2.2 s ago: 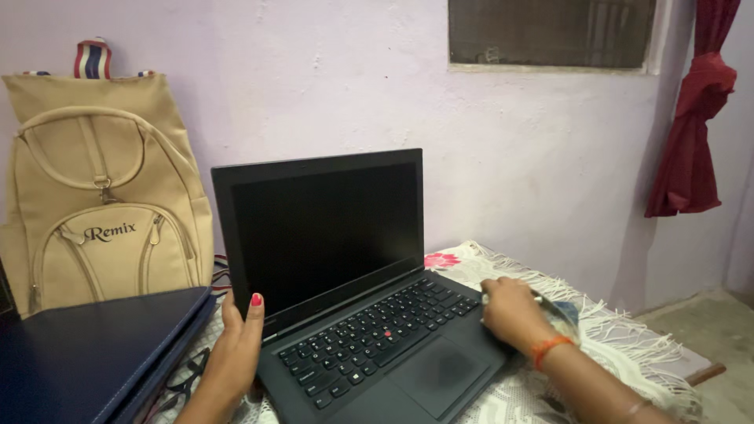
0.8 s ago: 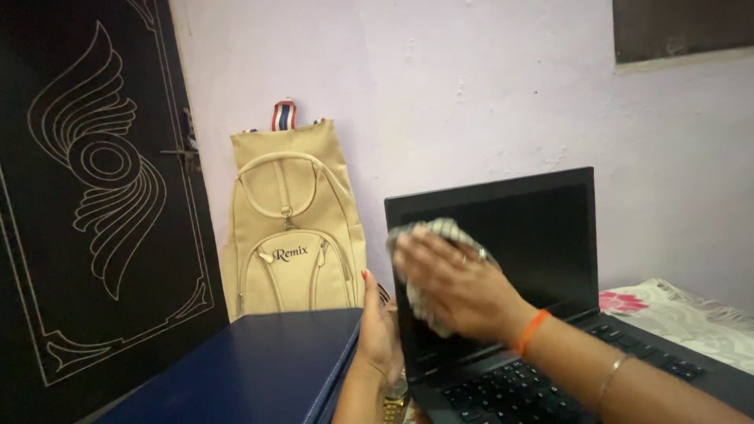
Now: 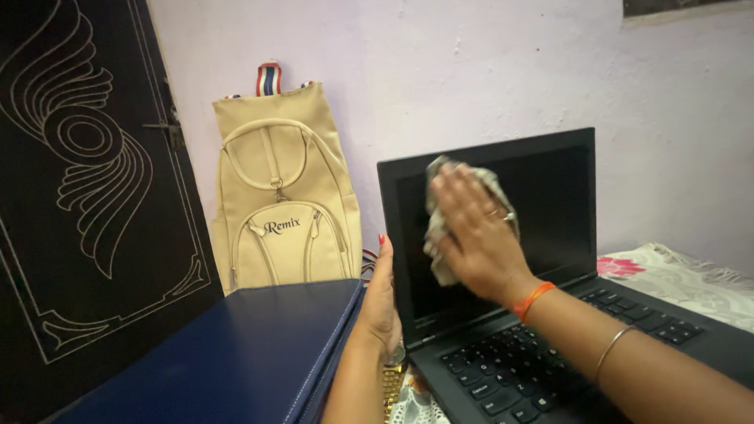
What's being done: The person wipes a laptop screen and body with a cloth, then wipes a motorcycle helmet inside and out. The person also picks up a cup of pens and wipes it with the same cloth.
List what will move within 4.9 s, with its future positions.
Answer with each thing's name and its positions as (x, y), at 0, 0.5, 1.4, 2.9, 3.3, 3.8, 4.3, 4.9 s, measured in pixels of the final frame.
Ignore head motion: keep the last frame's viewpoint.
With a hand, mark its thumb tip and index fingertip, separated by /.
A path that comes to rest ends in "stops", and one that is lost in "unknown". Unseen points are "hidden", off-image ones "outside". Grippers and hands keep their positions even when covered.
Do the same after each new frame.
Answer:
grey patterned cloth: (462, 214) (460, 234) (539, 222) (496, 300) (472, 314) (547, 289) (481, 317) (432, 379)
left hand: (382, 238)/(413, 231) (385, 242)/(410, 240) (391, 243)/(381, 242) (387, 244)/(388, 253) (387, 243)/(389, 253) (382, 245)/(385, 252) (384, 242)/(384, 251) (387, 244)/(401, 248)
right hand: (435, 235)/(438, 182) (434, 258)/(435, 203) (545, 195)/(580, 186) (506, 270)/(509, 275) (482, 288)/(503, 278) (553, 289)/(555, 272) (478, 331)/(496, 285) (451, 374)/(430, 360)

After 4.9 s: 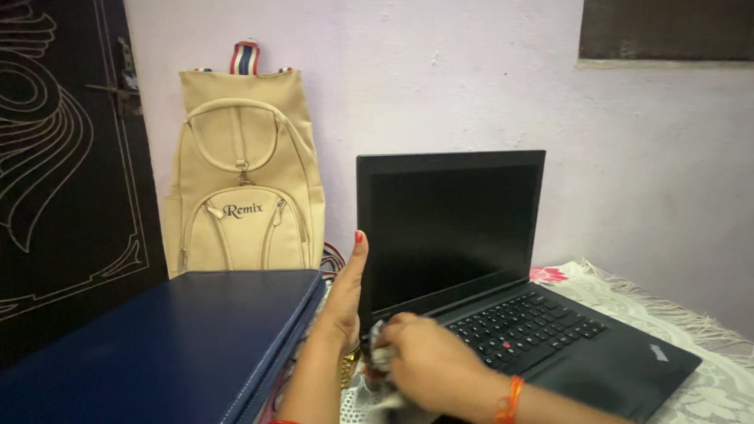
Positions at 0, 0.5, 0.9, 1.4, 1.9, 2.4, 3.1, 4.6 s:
grey patterned cloth: (386, 367) (396, 365) (464, 340) (437, 353) (404, 271) (408, 337) (475, 375) (659, 329)
left hand: (356, 237)/(368, 244) (353, 238)/(363, 247) (351, 240)/(352, 249) (351, 243)/(354, 249) (303, 238)/(369, 235) (345, 241)/(397, 252) (380, 250)/(396, 260) (389, 257)/(385, 264)
right hand: (405, 363)/(386, 350) (412, 357)/(370, 350) (453, 322)/(425, 319) (431, 341)/(394, 339) (371, 319)/(348, 289) (388, 383)/(371, 379) (513, 388)/(470, 397) (657, 328)/(654, 319)

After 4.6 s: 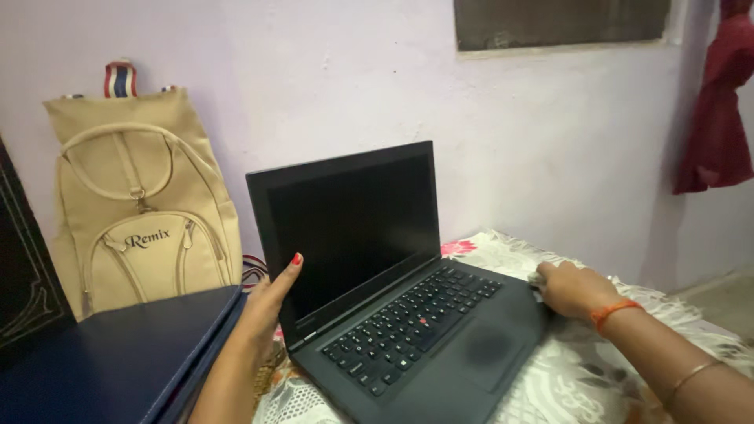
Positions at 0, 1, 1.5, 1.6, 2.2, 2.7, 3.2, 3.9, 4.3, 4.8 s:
black laptop: (383, 294) (399, 290) (405, 300) (410, 304) (456, 335) (449, 321) (472, 337) (454, 352) (460, 341) (448, 344)
grey patterned cloth: (544, 280) (521, 262) (476, 294) (477, 297) (528, 282) (548, 302) (597, 296) (499, 300) (486, 364) (491, 330)
left hand: (296, 256)/(301, 261) (311, 235)/(279, 214) (308, 233)/(301, 199) (315, 240)/(310, 201) (360, 349)/(420, 286) (396, 407)/(474, 351) (399, 423)/(472, 376) outside/(408, 346) (369, 315)/(337, 306) (342, 306)/(330, 301)
right hand: (542, 279)/(541, 272) (499, 216)/(490, 208) (464, 312)/(457, 283) (465, 311)/(457, 285) (555, 248)/(545, 249) (554, 250)/(542, 262) (593, 275)/(601, 273) (501, 303)/(485, 279) (409, 397)/(387, 357) (431, 339)/(407, 314)

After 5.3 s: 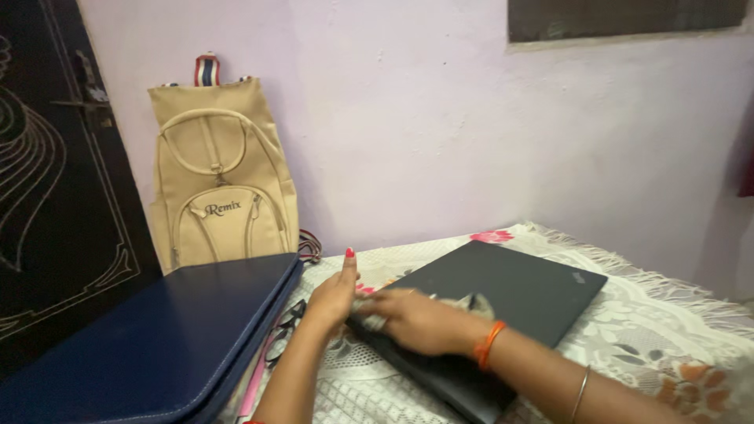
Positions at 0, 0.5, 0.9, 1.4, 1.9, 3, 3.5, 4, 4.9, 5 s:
black laptop: (483, 312) (475, 307) (480, 310) (474, 308) (481, 310) (466, 324) (456, 305) (459, 305) (458, 298) (460, 298)
grey patterned cloth: (436, 309) (444, 279) (413, 295) (438, 281) (412, 285) (467, 261) (487, 244) (531, 265) (553, 268) (560, 267)
left hand: (349, 256)/(357, 278) (335, 250)/(354, 272) (328, 237)/(348, 263) (338, 239)/(338, 258) (326, 241)/(335, 258) (391, 280)/(379, 292) (391, 275)/(377, 289) (390, 278)/(373, 292) (375, 279)/(356, 290) (376, 280)/(356, 293)
right hand: (390, 324)/(358, 315) (417, 287)/(391, 280) (382, 303)/(361, 298) (346, 297)/(352, 294) (341, 309)/(336, 302) (412, 266)/(411, 265) (455, 243)/(454, 238) (503, 263)/(501, 251) (551, 273)/(547, 255) (555, 272)/(555, 255)

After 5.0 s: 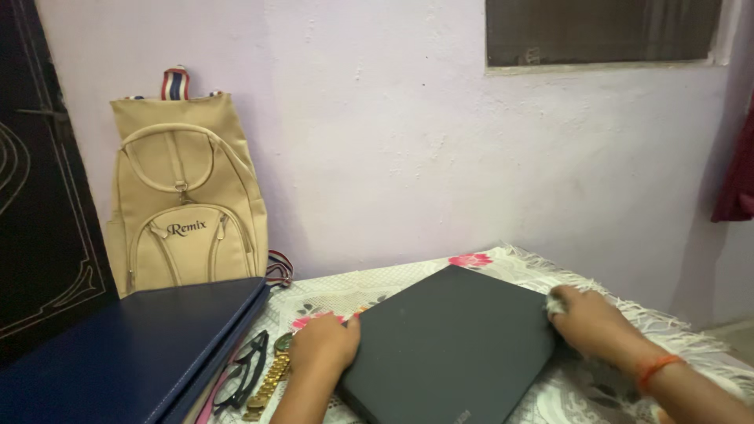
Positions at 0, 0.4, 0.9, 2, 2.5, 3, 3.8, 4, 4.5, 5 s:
black laptop: (448, 342) (451, 355) (499, 352) (527, 298) (549, 302) (538, 300) (557, 313) (556, 313) (560, 315) (538, 309)
grey patterned cloth: (560, 309) (602, 367) (623, 368) (628, 265) (662, 297) (689, 318) (710, 324) (708, 324) (676, 319) (611, 323)
left hand: (354, 318)/(332, 330) (365, 318)/(339, 333) (417, 324)/(389, 347) (462, 305)/(464, 316) (505, 303)/(504, 311) (525, 313)/(520, 329) (559, 335)/(478, 330) (559, 335)/(483, 336) (531, 338)/(497, 375) (523, 338)/(485, 346)
right hand: (554, 315)/(553, 294) (563, 323)/(565, 339) (576, 320)/(576, 337) (610, 268)/(594, 274) (667, 289)/(636, 286) (688, 298)/(673, 295) (683, 320)/(705, 313) (683, 323)/(711, 312) (698, 321)/(693, 315) (629, 320)/(626, 313)

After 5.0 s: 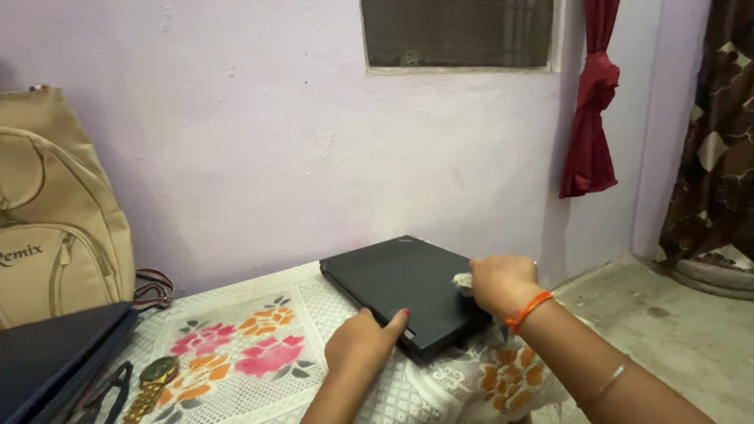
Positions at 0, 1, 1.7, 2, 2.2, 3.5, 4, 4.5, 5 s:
black laptop: (412, 286) (417, 290) (437, 287) stops
grey patterned cloth: (474, 286) (489, 300) (423, 297) (331, 333) (284, 379) (528, 380) (570, 363) (568, 368) (586, 353)
left hand: (405, 315)/(374, 330) (416, 316)/(386, 338) (382, 315)/(368, 330) (281, 321)/(263, 315) (265, 359)/(251, 339) outside/(396, 380) (457, 358)/(420, 302) (461, 342)/(523, 323) (433, 338)/(509, 325)
right hand: (485, 281)/(484, 276) (510, 300)/(475, 283) (413, 309)/(417, 272) (362, 343)/(322, 320) (302, 379)/(264, 363) (554, 374)/(528, 388) (523, 338)/(541, 316) (535, 330)/(540, 325) (555, 318)/(566, 313)

